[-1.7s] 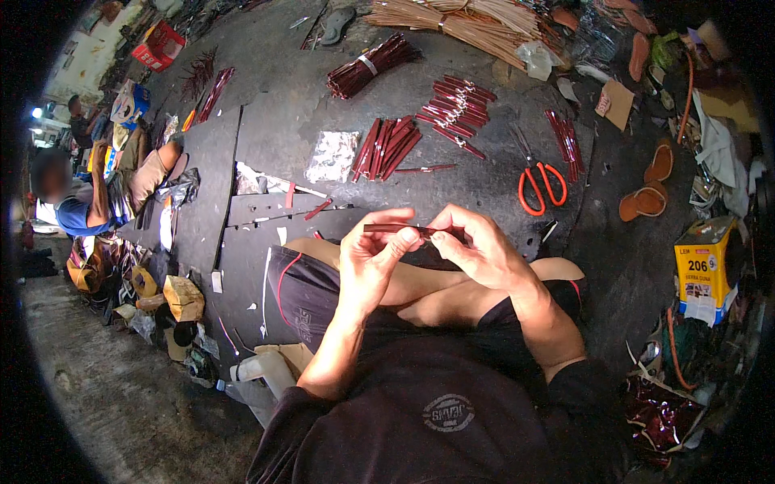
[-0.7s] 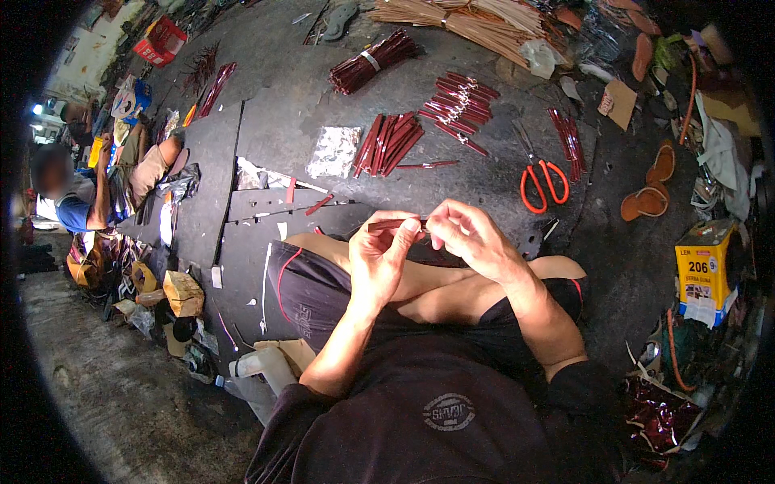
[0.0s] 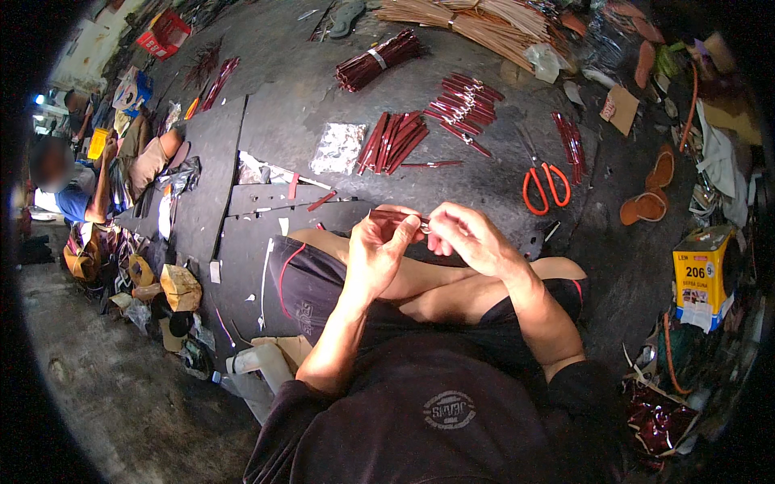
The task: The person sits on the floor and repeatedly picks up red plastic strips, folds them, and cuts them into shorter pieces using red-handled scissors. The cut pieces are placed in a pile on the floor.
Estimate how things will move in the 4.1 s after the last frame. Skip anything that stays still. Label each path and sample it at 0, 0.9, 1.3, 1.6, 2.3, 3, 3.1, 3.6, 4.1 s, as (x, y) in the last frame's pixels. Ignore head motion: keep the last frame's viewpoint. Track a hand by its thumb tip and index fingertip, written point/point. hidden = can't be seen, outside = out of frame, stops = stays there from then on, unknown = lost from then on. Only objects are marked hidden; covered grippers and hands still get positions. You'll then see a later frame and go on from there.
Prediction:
dark red strap with metal ornament: (424, 224) (428, 236) (420, 240) (422, 221) (419, 221) (408, 221) (409, 219) (426, 214) (424, 217)
left hand: (416, 219)/(418, 218) (426, 235)/(422, 231) (415, 241)/(413, 236) (415, 224)/(412, 212) (413, 225)/(402, 197) (397, 216)/(405, 208) (398, 214)/(405, 207) (416, 216)/(421, 206) (419, 221)/(419, 209)
right hand: (434, 225)/(432, 231) (438, 248)/(440, 241) (423, 245)/(428, 246) (426, 231)/(427, 223) (429, 229)/(428, 220) (420, 234)/(421, 221) (419, 234)/(420, 221) (439, 220)/(440, 210) (437, 223)/(436, 217)

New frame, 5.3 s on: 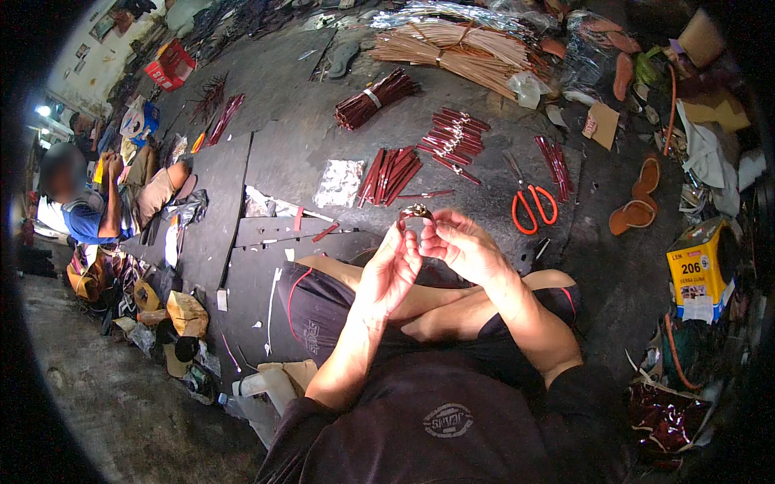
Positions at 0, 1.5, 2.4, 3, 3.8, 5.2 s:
dark red strap with metal ornament: (418, 211) (415, 238) (417, 249) (421, 248) (415, 240) (410, 239)
left hand: (388, 236)/(401, 222) (404, 236)/(401, 220) (407, 247)/(406, 230) (418, 252)/(415, 228) (404, 237)/(405, 234) (407, 238)/(405, 243)
right hand: (445, 224)/(432, 217) (429, 247)/(429, 229) (433, 258)/(427, 242) (428, 253)/(428, 249) (428, 248)/(424, 237) (414, 249)/(419, 245)

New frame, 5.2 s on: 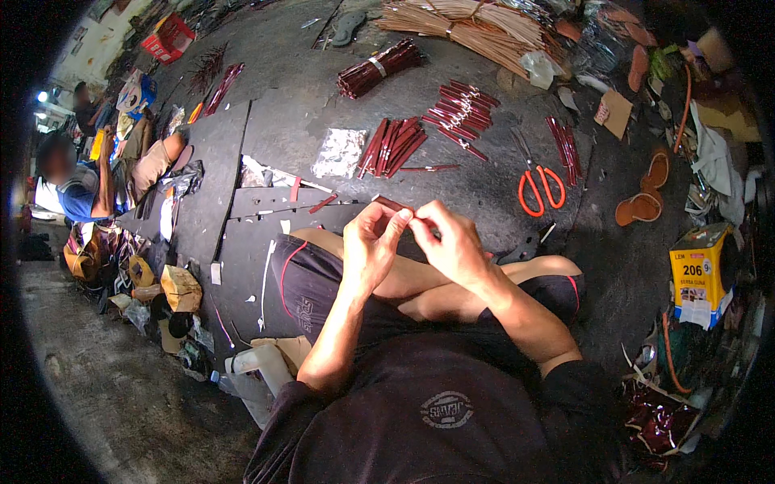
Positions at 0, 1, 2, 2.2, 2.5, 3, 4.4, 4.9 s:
dark red strap with metal ornament: (412, 214) (412, 214) (424, 204) (423, 202) (418, 184) (413, 178) (466, 102) (467, 109)
left hand: (408, 213)/(407, 219) (399, 212)/(397, 195) (359, 204)/(365, 188) (373, 210)/(380, 202) (386, 207)/(399, 199) (372, 200)/(396, 193) (407, 195)/(408, 190) (413, 207)/(411, 201)
right hand: (415, 225)/(421, 221) (426, 225)/(426, 207) (468, 201)/(457, 197) (468, 198)/(454, 193) (445, 204)/(432, 199) (446, 201)/(433, 203) (481, 111)/(484, 106) (502, 120)/(505, 118)

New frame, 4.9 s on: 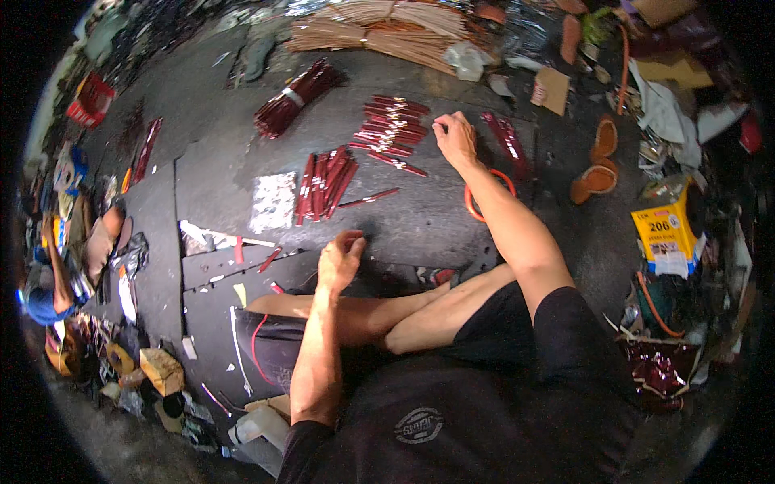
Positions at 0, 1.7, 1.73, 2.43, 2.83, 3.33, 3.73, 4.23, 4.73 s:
plain red plastic strip: hidden (506, 130) (482, 134) (370, 232) (365, 237) (321, 263) (369, 256) (370, 225) (381, 204)
left hand: (361, 241)/(358, 234) (358, 236)/(358, 228) (356, 231)/(358, 222) (332, 229)/(342, 229) (357, 233)/(360, 230) (301, 224)/(312, 217) (339, 237)/(370, 239) (328, 247)/(333, 242) (357, 232)/(347, 224)
right hand: (436, 125)/(439, 121) (504, 146)/(508, 146) (492, 144)/(495, 146) (383, 245)/(382, 231) (374, 240)/(376, 239) (402, 253)/(397, 252) (399, 227)/(395, 224) (409, 199)/(410, 197) (406, 205)/(406, 211)

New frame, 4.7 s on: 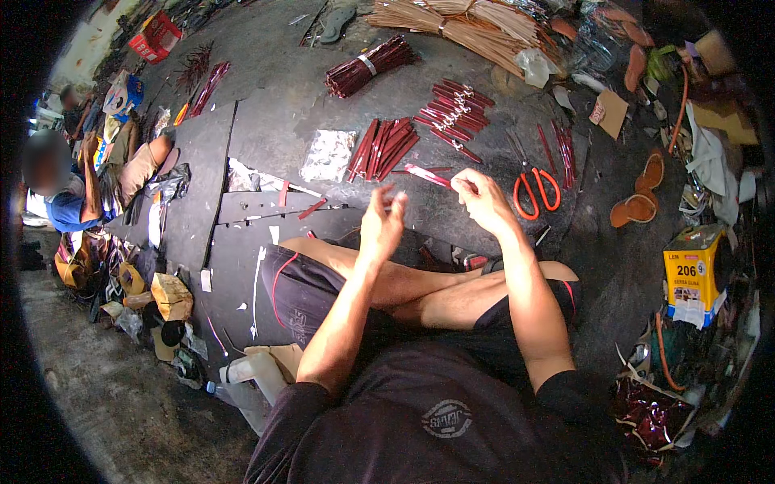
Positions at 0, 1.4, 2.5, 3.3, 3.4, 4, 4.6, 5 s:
left hand: (406, 198)/(397, 191) (397, 179)/(401, 172) (398, 180)/(396, 173) (402, 183)/(394, 175) (402, 183)/(396, 176) (404, 183)/(400, 178) (398, 185)/(393, 175) (421, 205)/(415, 177)
right hand: (457, 183)/(455, 191) (462, 181)/(465, 174) (458, 182)/(458, 171) (457, 181)/(462, 164) (458, 181)/(457, 166) (459, 174)/(457, 167) (458, 180)/(454, 173) (457, 182)/(454, 174)

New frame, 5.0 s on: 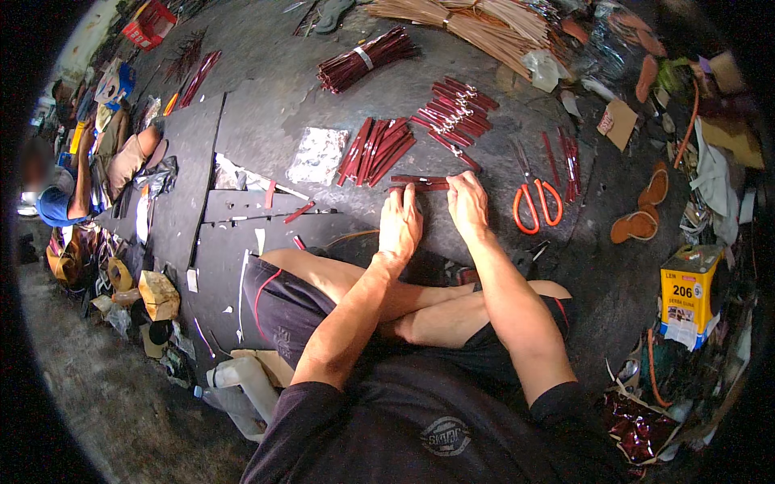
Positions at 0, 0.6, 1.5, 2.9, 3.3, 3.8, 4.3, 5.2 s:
red-orange handled scissors: (530, 188) (530, 188) (530, 188) (532, 188) (505, 191) (453, 231) stops
right hand: (453, 188)/(450, 180) (455, 189)/(450, 178) (455, 185)/(451, 178) (524, 207)/(546, 189) (512, 185)/(497, 208) (469, 204)/(446, 257) (464, 202)/(446, 254) (457, 203)/(446, 252)

